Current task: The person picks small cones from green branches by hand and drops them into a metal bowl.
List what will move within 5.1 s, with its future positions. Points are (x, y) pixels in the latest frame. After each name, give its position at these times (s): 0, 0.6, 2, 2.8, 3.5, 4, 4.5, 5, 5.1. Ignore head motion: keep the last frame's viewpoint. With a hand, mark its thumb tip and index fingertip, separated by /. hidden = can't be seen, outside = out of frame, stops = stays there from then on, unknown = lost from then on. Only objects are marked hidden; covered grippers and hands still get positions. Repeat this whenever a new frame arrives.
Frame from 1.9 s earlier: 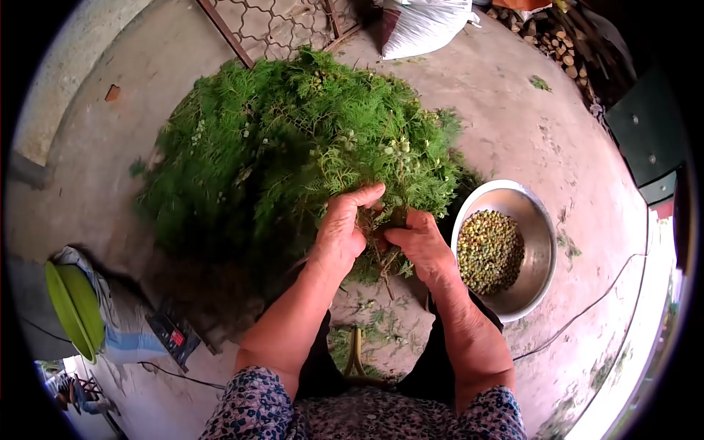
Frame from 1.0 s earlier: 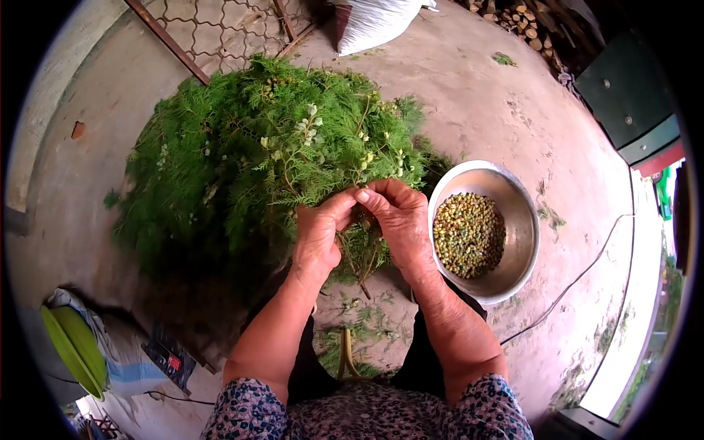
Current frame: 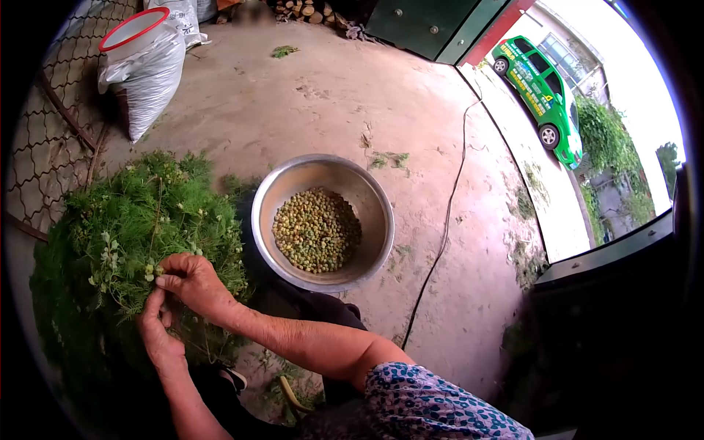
green cypress branch with cones: (137, 262) (135, 276) (136, 278) (132, 282) stops
thin bare brown twig: (158, 207) (140, 225) (146, 223) (147, 222) (153, 225) (168, 230) (165, 229) (168, 238) (174, 232)
left hand: (155, 285)/(164, 288) (156, 284)/(164, 286) (163, 291)/(166, 285) (166, 290)/(161, 282) (163, 297)/(162, 288) (163, 292)/(155, 281) (172, 295)/(158, 283) (166, 297)/(160, 289) (166, 298)/(159, 290)
right hand: (160, 284)/(164, 286) (163, 279)/(160, 275) (172, 249)/(169, 246) (158, 284)/(160, 275) (159, 273)/(158, 271) (179, 237)/(180, 244) (161, 294)/(152, 276) (171, 232)/(171, 239) (182, 221)/(180, 226)

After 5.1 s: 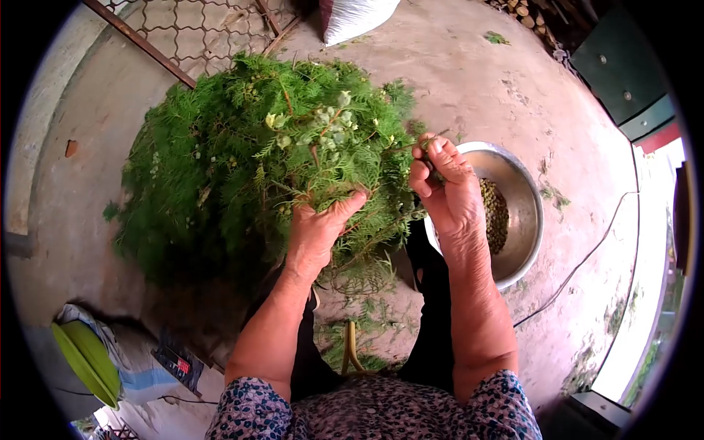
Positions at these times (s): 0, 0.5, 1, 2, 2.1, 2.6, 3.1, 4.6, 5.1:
green cypress branch with cones: (323, 163) (310, 164) (303, 164) (302, 163) (304, 162) (304, 165) (302, 158) (344, 174) (334, 170)
thin bare brown twig: (414, 143) (370, 105) (383, 121) (405, 147) (406, 141) (458, 143) (505, 146) (429, 163) hidden
left hand: (361, 198)/(352, 186) (360, 186)/(349, 176) (316, 166)/(323, 182) (319, 175)/(339, 205) (321, 176)/(339, 207) (321, 167)/(338, 169) (319, 180)/(314, 179) (356, 191)/(363, 180) (357, 190)/(353, 189)
right hand: (440, 140)/(432, 142) (369, 192)/(372, 188) (499, 158)/(497, 150) (366, 192)/(366, 190) (371, 177)/(365, 171) (437, 145)/(427, 146) (507, 140)/(503, 140) (396, 183)/(389, 187) (385, 169)/(388, 170)

